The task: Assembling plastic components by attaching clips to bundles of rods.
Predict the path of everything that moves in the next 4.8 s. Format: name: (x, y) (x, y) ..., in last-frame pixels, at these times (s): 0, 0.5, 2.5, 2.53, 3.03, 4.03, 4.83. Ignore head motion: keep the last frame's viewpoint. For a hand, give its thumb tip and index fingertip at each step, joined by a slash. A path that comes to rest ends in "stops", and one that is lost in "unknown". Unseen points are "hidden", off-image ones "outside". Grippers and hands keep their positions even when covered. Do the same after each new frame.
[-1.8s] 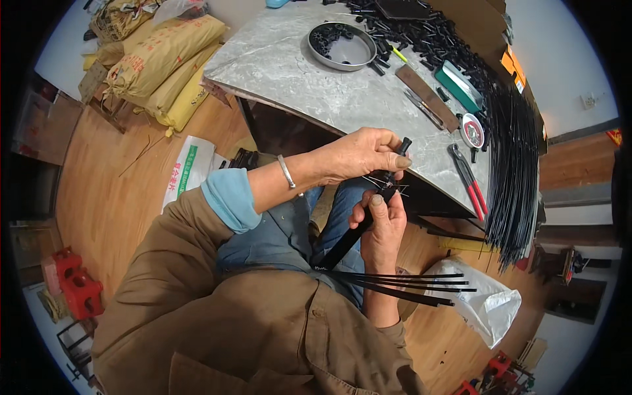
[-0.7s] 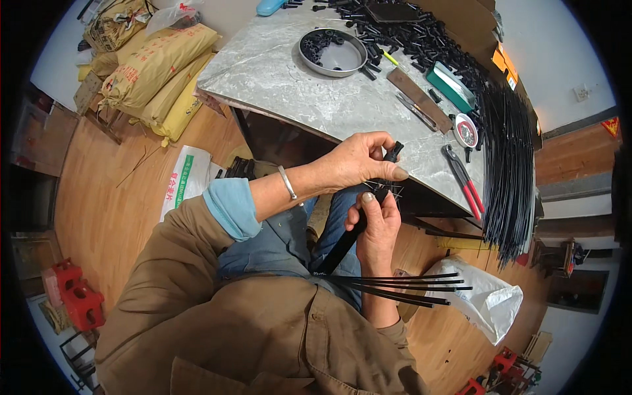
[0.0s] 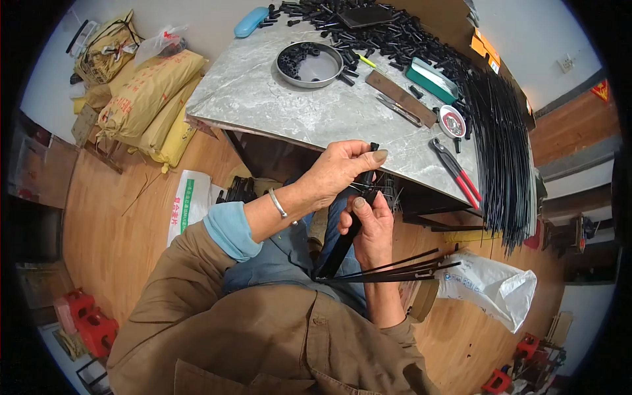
bundle of black rods with plastic sleeve: (350, 229) (351, 226) (337, 222) (339, 223) (340, 221) (347, 224) (344, 214)
left hand: (384, 154)/(380, 168) (365, 201)/(367, 184) (355, 185)/(352, 167) (355, 186)/(353, 168) (357, 185)/(355, 172) (373, 190)/(372, 181) (368, 161)/(371, 174)
right hand: (359, 198)/(357, 194) (354, 206)/(353, 200) (345, 196)/(350, 204) (347, 197)/(351, 207) (345, 194)/(349, 205) (357, 203)/(364, 212) (363, 182)/(372, 174)

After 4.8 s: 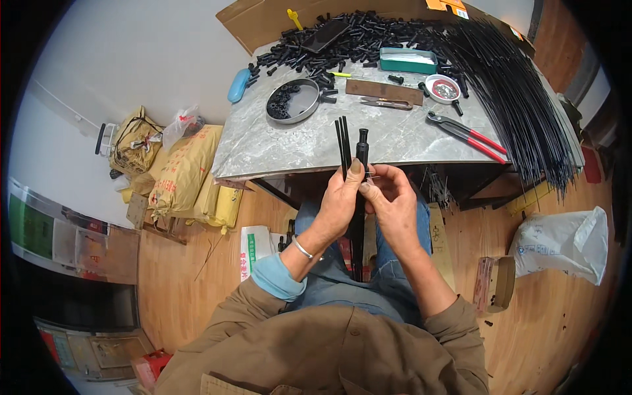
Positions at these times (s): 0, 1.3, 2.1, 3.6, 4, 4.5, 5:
red-handled pincers: (466, 134) (465, 133) (412, 197) (391, 249) (380, 253) (384, 256) (401, 246)
left hand: (357, 161)/(373, 173) (351, 177)/(380, 189) (356, 169)/(375, 182) (366, 175)/(382, 194) (363, 180)/(380, 193) (363, 180)/(386, 199) (365, 175)/(387, 194)
right hand: (362, 182)/(373, 172) (467, 143)/(476, 138) (438, 206)/(439, 195) (419, 265)/(410, 270) (401, 262)/(394, 274) (398, 257)/(399, 277) (410, 253)/(416, 265)

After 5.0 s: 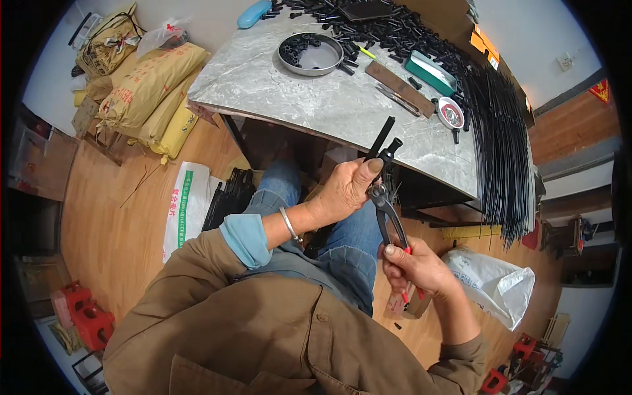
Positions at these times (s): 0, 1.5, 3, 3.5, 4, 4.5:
red-handled pincers: (395, 243) (412, 205) (384, 251) (394, 255) (395, 258) (383, 256)
left hand: (377, 162)/(378, 186) (379, 162)/(368, 182) (380, 176)/(373, 189) (381, 178)/(379, 194) (390, 191)/(376, 195) (375, 174)/(375, 197)
right hand: (385, 248)/(384, 261) (425, 223)/(432, 201) (386, 270)/(373, 274) (402, 275)/(391, 276) (405, 264)/(394, 277) (389, 264)/(372, 279)

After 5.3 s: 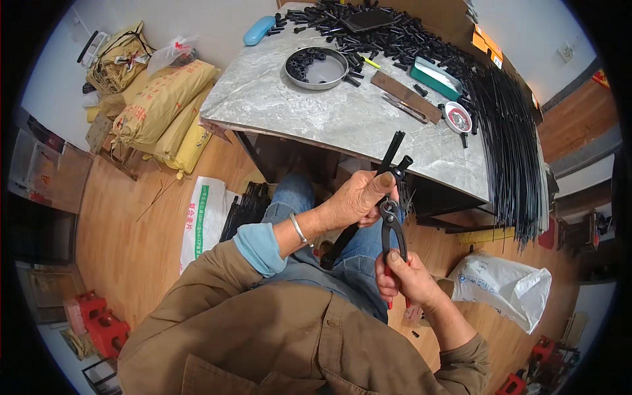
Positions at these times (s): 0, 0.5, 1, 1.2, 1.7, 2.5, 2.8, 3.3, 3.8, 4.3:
bundle of black rods with plastic sleeve: (363, 211) (355, 198) (355, 180) (356, 179) (356, 182) (363, 190) (346, 191) (345, 201) stops
red-handled pincers: (394, 253) (441, 184) (460, 115) (468, 113) (464, 112) (473, 110) (439, 158) (401, 182) stops
left hand: (389, 175)/(389, 206) (378, 151)/(381, 182) (372, 144)/(377, 172) (374, 144)/(377, 173) (375, 144)/(378, 173) (386, 152)/(387, 179) (365, 151)/(378, 166) (367, 160)/(377, 170) stops
right hand: (390, 251)/(379, 274) (441, 187)/(441, 179) (459, 120)/(464, 119) (465, 118)/(470, 117) (461, 118)/(465, 116) (469, 116)/(473, 116) (436, 146)/(428, 155) (385, 171)/(373, 178) stops

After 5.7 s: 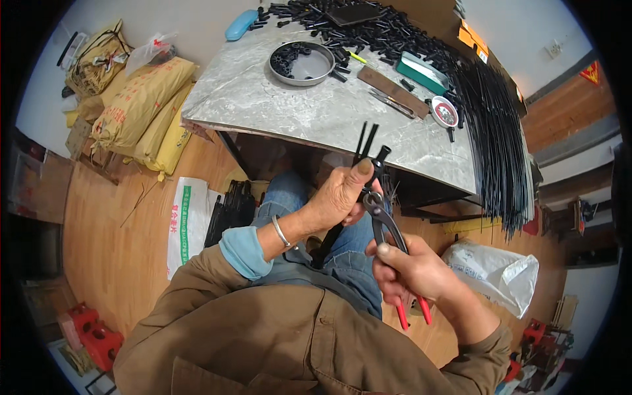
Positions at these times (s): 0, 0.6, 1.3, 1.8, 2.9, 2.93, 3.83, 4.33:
bundle of black rods with plastic sleeve: (347, 207) (346, 204) (317, 162) (306, 168) (335, 223) (336, 223) (332, 213) (339, 193)
red-handled pincers: (395, 257) (408, 243) (421, 156) (421, 149) stops
left hand: (367, 162)/(375, 202) (365, 157)/(374, 193) (351, 121)/(342, 130) (197, 92)/(213, 108) (362, 178)/(353, 190) (362, 176)/(354, 194) (357, 152)/(356, 156) (306, 58)/(305, 52)
right hand: (378, 248)/(367, 257) (392, 241)/(385, 242) (398, 153)/(419, 148) (356, 233)/(341, 221) (353, 195)/(356, 196) (354, 196)/(357, 197) (354, 183)/(351, 185) (354, 176)/(352, 179)

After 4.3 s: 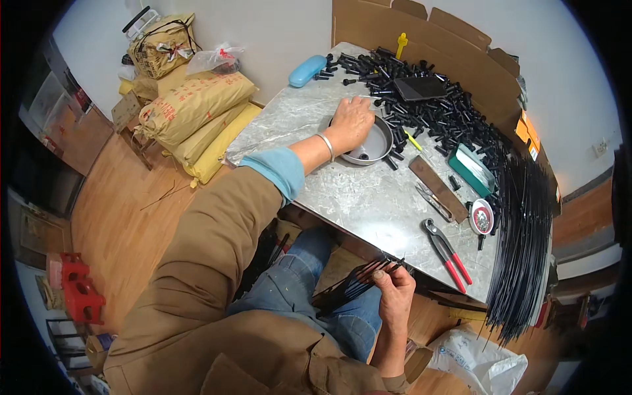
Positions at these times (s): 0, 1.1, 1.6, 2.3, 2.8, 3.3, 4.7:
bundle of black rods with plastic sleeve: (357, 282) (354, 293) (356, 294) (357, 295) (357, 294) (358, 297) (363, 313)
small black plastic cap: hidden (384, 254) (385, 257) (389, 258) (390, 256) (392, 261) (394, 279)
left hand: (365, 127)/(366, 119) (383, 247)/(389, 248) (384, 247)/(383, 247) (392, 246)/(389, 250) (391, 247)/(389, 248) (387, 266)/(391, 256) (397, 284)/(399, 268)
right hand: (376, 272)/(374, 272) (373, 271)/(367, 273) (372, 272)/(366, 270) (372, 270)/(366, 273) (374, 270)/(368, 273) (386, 276)/(377, 274) (378, 291)/(379, 294)

